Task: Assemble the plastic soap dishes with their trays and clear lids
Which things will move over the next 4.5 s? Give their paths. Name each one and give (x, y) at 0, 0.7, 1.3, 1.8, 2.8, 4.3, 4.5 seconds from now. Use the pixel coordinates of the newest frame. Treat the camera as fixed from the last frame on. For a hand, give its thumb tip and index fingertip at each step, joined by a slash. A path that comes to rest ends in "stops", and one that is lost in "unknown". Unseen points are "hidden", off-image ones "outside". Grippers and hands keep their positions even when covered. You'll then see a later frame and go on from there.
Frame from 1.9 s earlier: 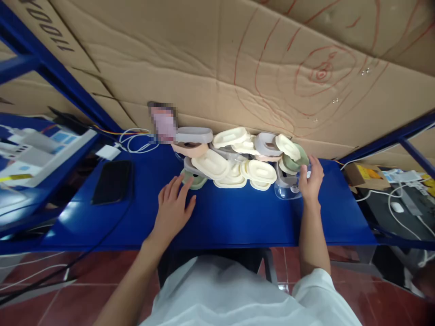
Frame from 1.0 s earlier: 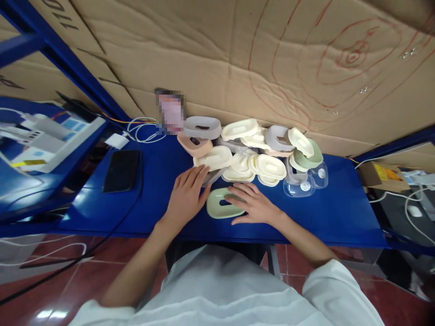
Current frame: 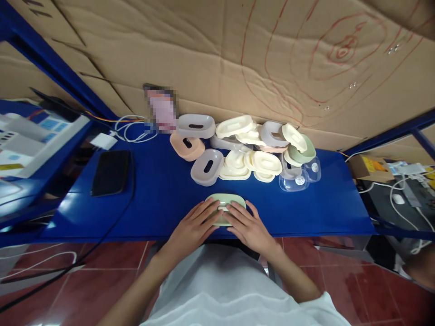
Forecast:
green soap dish: (226, 208) (234, 211) (236, 209) (276, 199) (317, 195) stops
gray soap dish: (207, 167) (207, 167) (207, 167) (207, 167) (232, 192) (214, 195) (213, 196)
cream tray: (264, 177) (264, 177) (264, 177) (264, 177) (209, 195) hidden hidden
clear lid with sticker: (294, 180) (271, 201) (238, 207) (278, 198) (319, 194) stops
left hand: (216, 225)/(225, 212) (221, 224)/(229, 206) (227, 224)/(235, 207) (214, 203)/(211, 180) (221, 215)/(227, 209) (210, 212)/(211, 205) (209, 211)/(211, 205)
right hand: (230, 229)/(223, 215) (267, 212)/(272, 194) (240, 224)/(240, 204) (278, 213)/(283, 196) (248, 211)/(250, 195) (233, 209)/(218, 204) (236, 202)/(226, 194)

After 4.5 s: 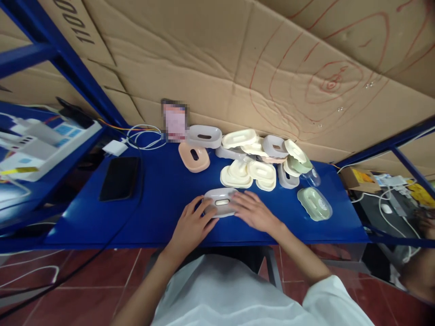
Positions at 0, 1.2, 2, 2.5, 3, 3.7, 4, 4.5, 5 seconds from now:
gray soap dish: (222, 202) (230, 208) (188, 195) (204, 179) (178, 188) stops
gray soap dish: (275, 146) (275, 146) (275, 146) (275, 146) (275, 146) (280, 168) (243, 230) (224, 213) (231, 217)
cream tray: (261, 172) (261, 172) (261, 172) (259, 194) (243, 198) (232, 208) (221, 219) hidden hidden
cream tray: hidden hidden hidden (272, 187) (269, 205) stops
clear lid with sticker: hidden (232, 205) (188, 194) (205, 177) (178, 185) stops
left hand: (214, 217)/(216, 212) (220, 223)/(222, 199) (185, 211)/(174, 190) (215, 199)/(219, 191) (199, 203)/(200, 201) (222, 224)/(224, 222) (212, 238)/(218, 231) (210, 231)/(219, 216) (222, 233)/(225, 219)
right hand: (241, 208)/(231, 201) (242, 222)/(241, 206) (263, 201)/(266, 184) (265, 211)/(258, 203) (277, 170)/(276, 157) (277, 184)/(275, 175) (244, 249)/(239, 241) (225, 234)/(216, 227) (276, 181)/(281, 171)

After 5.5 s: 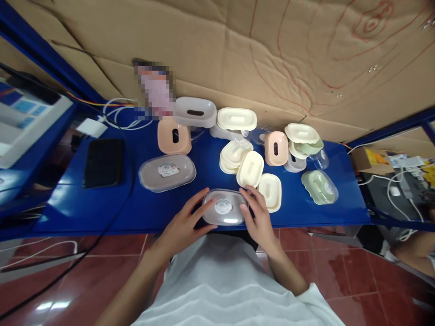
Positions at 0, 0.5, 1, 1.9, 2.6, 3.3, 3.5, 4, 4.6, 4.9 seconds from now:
gray soap dish: (224, 208) (220, 206) (171, 200) stops
peach soap dish: (276, 149) (276, 149) (276, 149) (276, 149) (243, 194) (230, 200) (230, 201) (230, 201) (231, 205) (232, 204)
cream tray: (270, 192) (270, 192) (267, 200) (230, 195) (223, 203) hidden hidden hidden hidden hidden
cream tray: (250, 169) (250, 169) (250, 169) (269, 184) (276, 188) stops
clear lid with sticker: (224, 206) (220, 205) (169, 200) stops
clear lid with sticker: hidden hidden hidden (238, 137) (238, 137) (238, 137) (238, 137) (240, 137) (241, 194) (235, 201)
left hand: (213, 223)/(215, 200) (213, 224)/(215, 202) (207, 226)/(223, 221) (220, 211)/(226, 204) (220, 213)/(230, 200) (224, 212)/(228, 196) (224, 213)/(226, 197) (224, 212)/(226, 197) (223, 216)/(219, 188) (222, 216)/(221, 192)
right hand: (245, 206)/(241, 189) (220, 228)/(215, 208) (260, 217)/(256, 206) (263, 197)/(259, 191) (261, 211)/(247, 206) (240, 208)/(233, 197) (237, 154)/(246, 140) (231, 136)/(246, 133) (250, 221)/(245, 201) (240, 222)/(230, 211)

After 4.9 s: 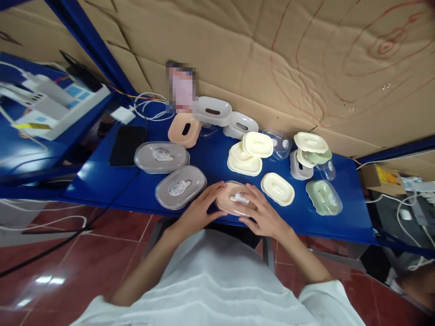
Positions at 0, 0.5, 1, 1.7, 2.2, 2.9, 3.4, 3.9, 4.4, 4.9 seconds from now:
gray soap dish: (181, 187) (182, 186) (209, 158) (211, 145) stops
peach soap dish: (236, 199) (238, 193) (224, 197) (205, 172) stops
gray soap dish: (242, 125) (242, 125) (242, 125) (242, 125) (244, 122) (258, 193) (240, 194) (239, 201) (245, 194) (241, 197)
cream tray: (277, 189) (277, 189) (277, 189) (245, 189) (235, 205) (232, 195) hidden hidden hidden hidden
clear lid with sticker: (179, 187) (182, 185) (209, 156) (211, 143) stops
clear lid with sticker: (238, 197) (240, 193) (225, 197) (206, 170) stops
clear lid with sticker: (280, 144) (280, 144) (280, 144) (280, 144) (280, 144) (280, 144) (280, 144) (282, 145) (244, 194) (241, 196)
left hand: (224, 211)/(226, 186) (198, 202)/(201, 190) (212, 179)/(212, 159) (220, 212)/(234, 210) (220, 216)/(225, 211) (230, 211)/(237, 199) (226, 211)/(231, 204) (229, 213)/(229, 208) (232, 209)/(234, 187) (228, 210)/(233, 194)
right hand: (241, 219)/(232, 206) (239, 212)/(235, 196) (220, 219)/(223, 197) (257, 208)/(257, 190) (248, 125)/(249, 126) (256, 213)/(248, 203) (242, 215)/(232, 207) (275, 148)/(285, 148) (255, 217)/(252, 206) (248, 216)/(239, 207)

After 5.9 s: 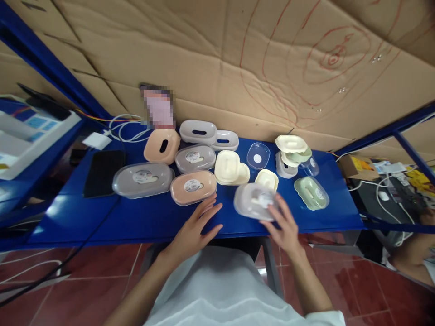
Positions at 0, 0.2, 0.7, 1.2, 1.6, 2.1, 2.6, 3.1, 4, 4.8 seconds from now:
gray soap dish: (257, 202) (282, 195) (331, 182) stops
gray soap dish: (198, 131) (198, 131) (198, 131) (198, 131) (211, 136) (269, 196) (270, 194) (260, 194) (221, 213) (220, 209)
cream tray: (267, 180) (267, 180) (267, 180) (267, 180) (241, 215) (242, 215) (244, 208) (234, 207) hidden hidden
clear lid with sticker: (259, 201) (285, 194) (333, 181) stops
left hand: (218, 224)/(223, 205) (218, 223)/(225, 209) (220, 221)/(226, 215) (238, 225)/(246, 212) (238, 231)/(235, 217) (222, 229)/(226, 222) (227, 228)/(229, 219) (219, 227)/(227, 214) (214, 236)/(223, 221) (212, 230)/(219, 220)

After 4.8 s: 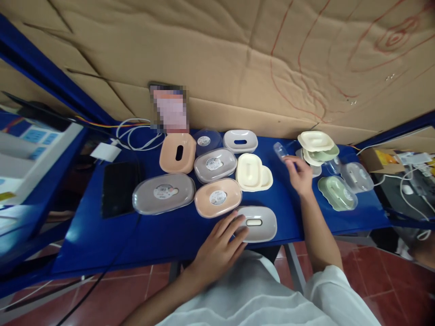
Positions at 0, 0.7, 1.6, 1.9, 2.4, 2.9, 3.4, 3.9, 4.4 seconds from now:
gray soap dish: (256, 224) (256, 223) (254, 221) (255, 221) (255, 222) (254, 225) (271, 220) (301, 169) (301, 169)
cream tray: (249, 171) (249, 171) (249, 171) (249, 171) (249, 171) (249, 171) (249, 171) (249, 171) (271, 193)
cream tray: (264, 179) (264, 179) (264, 179) (264, 179) (264, 179) (264, 179) (264, 179) (266, 182) (277, 213)
clear lid with sticker: (282, 154) (276, 187) (295, 185) (292, 200) (257, 221) (256, 225) (273, 220) (302, 168) (302, 168)
left hand: (243, 242)/(249, 231) (244, 241)/(248, 230) (243, 238)/(247, 228) (243, 238)/(247, 222) (244, 239)/(243, 214) (243, 241)/(244, 216) (255, 241)/(262, 222) (251, 236)/(259, 225) (263, 229)/(273, 218)
right hand: (288, 161)/(282, 159) (280, 187)/(275, 165) (287, 197)/(302, 184) (296, 217)/(300, 197) (261, 242)/(254, 230) (259, 245)/(250, 236) (274, 239)/(269, 227) (267, 198)/(262, 183) (276, 208)/(273, 201)

